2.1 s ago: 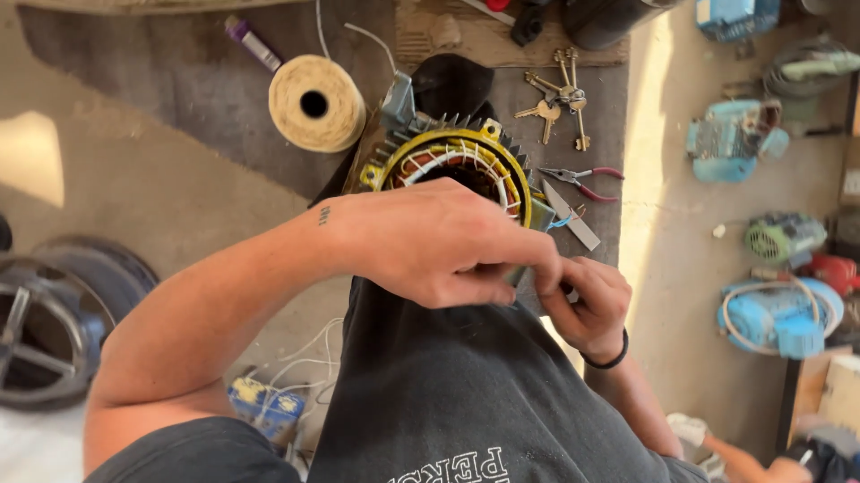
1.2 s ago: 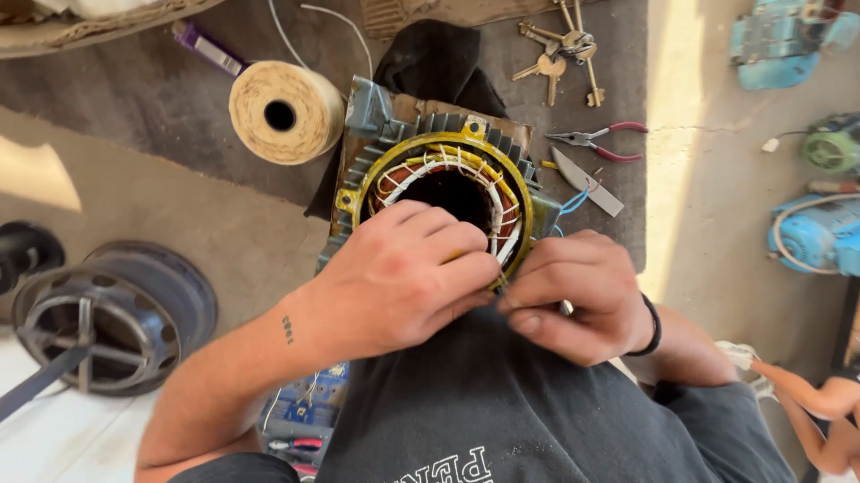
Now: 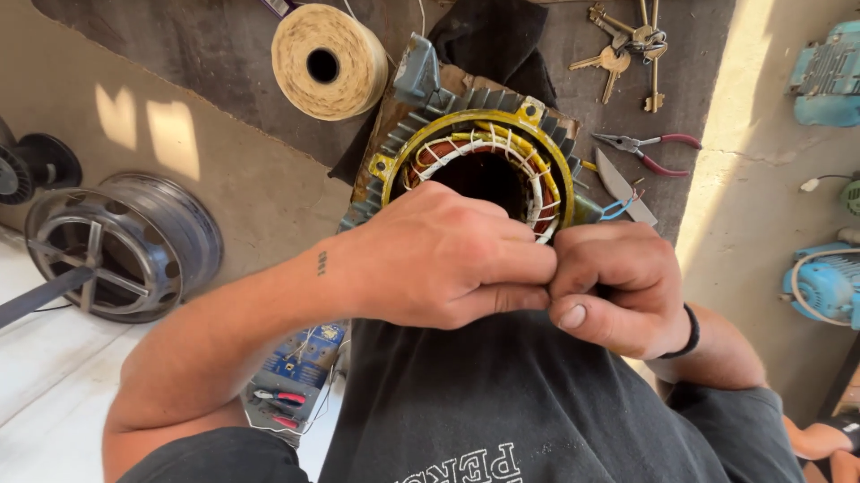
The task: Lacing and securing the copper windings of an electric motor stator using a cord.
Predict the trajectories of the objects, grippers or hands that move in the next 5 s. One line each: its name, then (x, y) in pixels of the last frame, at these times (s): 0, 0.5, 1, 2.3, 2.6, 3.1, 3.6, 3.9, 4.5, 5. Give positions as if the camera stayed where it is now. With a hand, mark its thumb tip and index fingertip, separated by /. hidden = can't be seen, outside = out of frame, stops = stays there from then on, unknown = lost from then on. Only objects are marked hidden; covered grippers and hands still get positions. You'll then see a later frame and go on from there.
white lacing cord: (536, 289) (532, 299) hidden (539, 304) (543, 302) (526, 303) (526, 309) (515, 306) (508, 311) (512, 303)
electric motor stator with yellow rim: (477, 199) (481, 198) (476, 187) (470, 192) (468, 192) (468, 192) (465, 196) (462, 193) stops
left hand: (545, 301)/(511, 280) (532, 290)/(481, 291) (557, 284)/(506, 280) (506, 257)/(501, 258) (511, 257)/(505, 255) (511, 238)/(484, 264) (506, 242)/(481, 266) (501, 242)/(479, 264) (479, 245)/(469, 282) (491, 259)/(478, 269)
right hand: (558, 312)/(564, 313) (547, 310)/(544, 305) (567, 268)/(551, 267) (528, 296)/(529, 280) (529, 294)/(530, 280) (577, 263)/(563, 264) (535, 232)/(584, 253) (535, 253)/(554, 243) (543, 231)/(585, 249) (542, 242)/(580, 252)

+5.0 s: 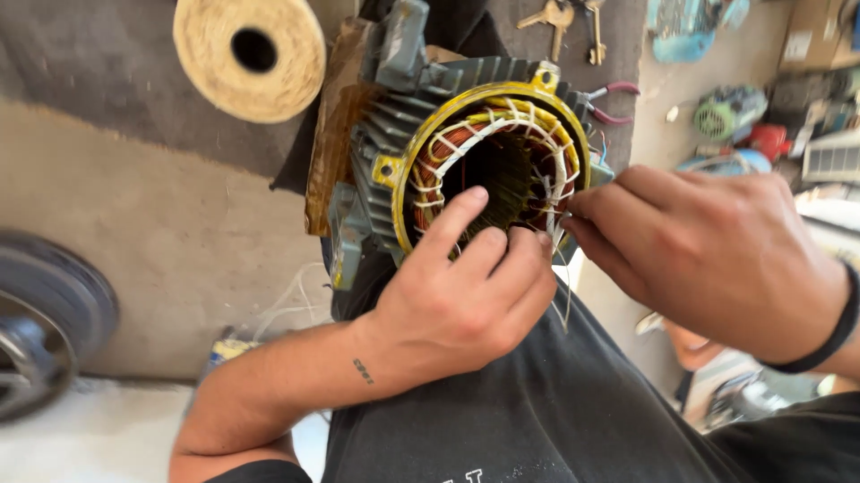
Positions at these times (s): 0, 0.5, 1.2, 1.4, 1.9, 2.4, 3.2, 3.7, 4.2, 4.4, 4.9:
white lacing cord: (566, 288) (563, 290) (591, 247) (608, 246) (589, 243) (602, 245) (593, 252) (626, 264) (623, 242) (618, 235) (625, 230)
electric motor stator with yellow rim: (493, 180) (492, 187) (510, 180) (517, 177) (534, 181) (528, 180) (528, 178) (548, 179) (528, 190) (527, 186) (518, 180)
left hand: (551, 249)/(528, 262) (550, 249)/(527, 251) (569, 239)/(554, 246) (569, 261)/(566, 239) (581, 247)/(573, 242) (577, 237)/(566, 247) (578, 236)/(550, 265) (637, 262)/(598, 242) (634, 269)/(587, 271) (630, 262)/(586, 274) (641, 251)/(581, 251)
right hand: (570, 216)/(610, 218) (572, 236)/(584, 231) (632, 264)/(641, 272) (641, 280)/(647, 268) (587, 247)/(579, 236) (625, 257)/(592, 246) (642, 252)/(592, 279) (661, 272)/(618, 279) (667, 267)/(621, 271) (660, 261)/(614, 264) (678, 297)/(664, 270)

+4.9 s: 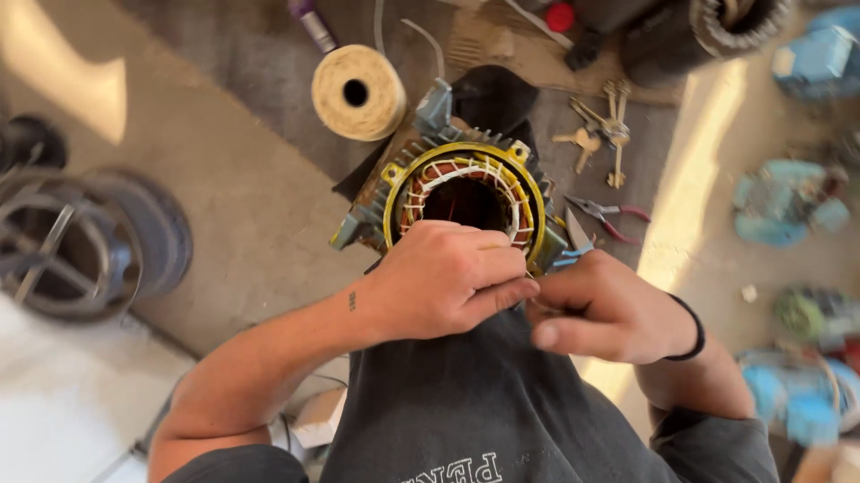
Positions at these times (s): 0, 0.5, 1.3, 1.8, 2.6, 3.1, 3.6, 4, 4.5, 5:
white lacing cord: (524, 271) (518, 255) (540, 282) hidden hidden (497, 318) (491, 310) (494, 304) (496, 314) (468, 319)
electric motor stator with yellow rim: (465, 215) (461, 208) (455, 222) (434, 215) (454, 219) (462, 214) (462, 215) (463, 217) stops
left hand: (536, 294)/(500, 288) (507, 258)/(505, 259) (540, 291)/(492, 294) (488, 319)/(443, 301) (515, 301)/(471, 292) (497, 316)/(457, 302) (483, 278)/(474, 269) (480, 275)/(475, 268) (481, 274)/(472, 269) (467, 266)/(468, 270)
right hand: (546, 333)/(566, 333) (530, 278)/(525, 300) (547, 296)/(571, 298) (492, 322)/(511, 332) (545, 326)/(534, 343) (472, 341)/(487, 299) (506, 355)/(491, 338) (507, 348)/(502, 338) (494, 269)/(505, 263) (481, 294)/(501, 298)

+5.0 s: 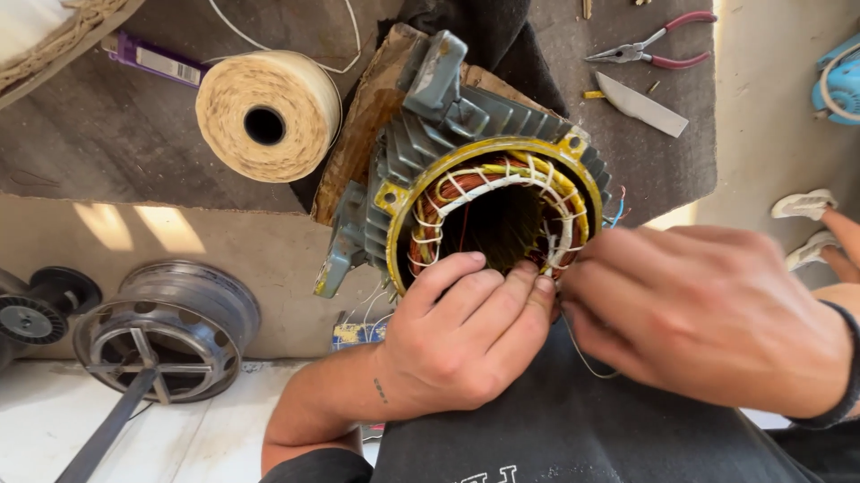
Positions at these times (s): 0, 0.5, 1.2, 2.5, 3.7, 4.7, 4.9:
white lacing cord: (580, 353) (588, 353) (588, 326) (634, 325) (678, 323) (628, 284) (637, 304)
electric motor stator with yellow rim: (494, 239) (492, 234) (491, 234) (521, 243) (500, 249) (485, 223) (483, 226)
left hand: (546, 303)/(545, 293) (544, 298)/(538, 298) (551, 291)/(540, 297) (620, 324)/(597, 294) (672, 337)/(636, 323) (567, 291)/(545, 268) (570, 294)/(545, 271)
right hand: (571, 295)/(597, 286) (593, 243)/(625, 294) (585, 254)/(607, 265) (720, 371)/(650, 357) (763, 349)/(687, 334) (750, 397)/(734, 297) (705, 322)/(721, 291)

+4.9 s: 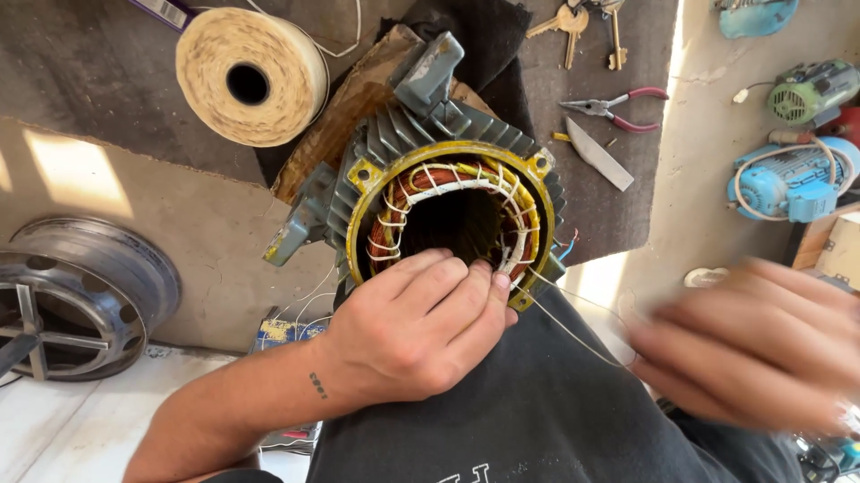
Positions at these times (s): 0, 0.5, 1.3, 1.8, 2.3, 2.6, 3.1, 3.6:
white lacing cord: (571, 329) (511, 278) (513, 283) (526, 283) (556, 301) (539, 292) (512, 310) hidden
electric motor stator with yellow rim: (453, 236) (446, 238) (455, 238) (462, 237) (461, 236) (457, 240) (457, 237) (478, 245)
left hand: (519, 310)/(499, 287) (500, 298)/(485, 294) (483, 316)/(503, 292) (478, 306)/(514, 285) (478, 305)/(511, 284) (490, 302)/(499, 287) (491, 304)/(504, 283) (566, 332)/(536, 318)
right hand: (622, 355)/(638, 328) (518, 304)/(529, 279) (553, 264)/(574, 329) (540, 285)/(572, 275) (596, 333)/(600, 319) (619, 373)/(595, 316) (537, 341)/(529, 340) (608, 346)/(562, 348)

